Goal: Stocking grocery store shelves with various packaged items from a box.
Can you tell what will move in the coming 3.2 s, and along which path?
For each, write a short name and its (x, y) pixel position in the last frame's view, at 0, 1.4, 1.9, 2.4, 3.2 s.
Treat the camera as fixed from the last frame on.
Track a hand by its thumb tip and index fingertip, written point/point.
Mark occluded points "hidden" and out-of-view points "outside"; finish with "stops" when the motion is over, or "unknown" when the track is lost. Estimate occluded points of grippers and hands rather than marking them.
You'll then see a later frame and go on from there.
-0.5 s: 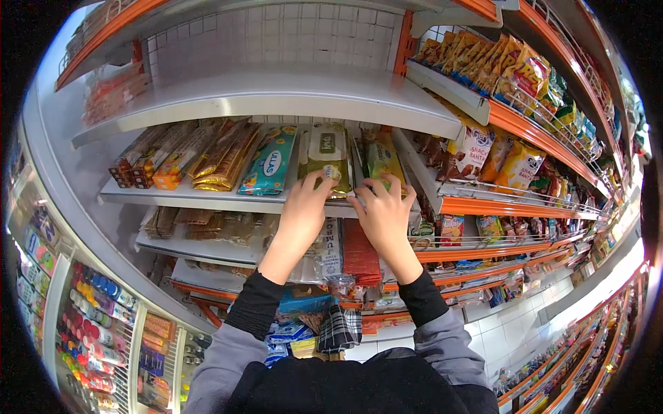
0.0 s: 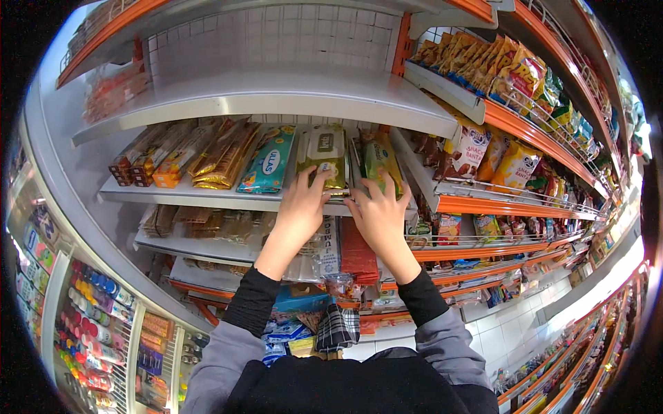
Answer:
left hand: (324, 194)/(326, 172) (273, 368)/(278, 371) (267, 365)/(273, 368) (272, 375)/(277, 376) (282, 372)/(283, 371)
right hand: (351, 201)/(358, 193) (310, 365)/(319, 344) (309, 350)/(321, 335) (305, 338)/(319, 328) (309, 323)/(331, 313)

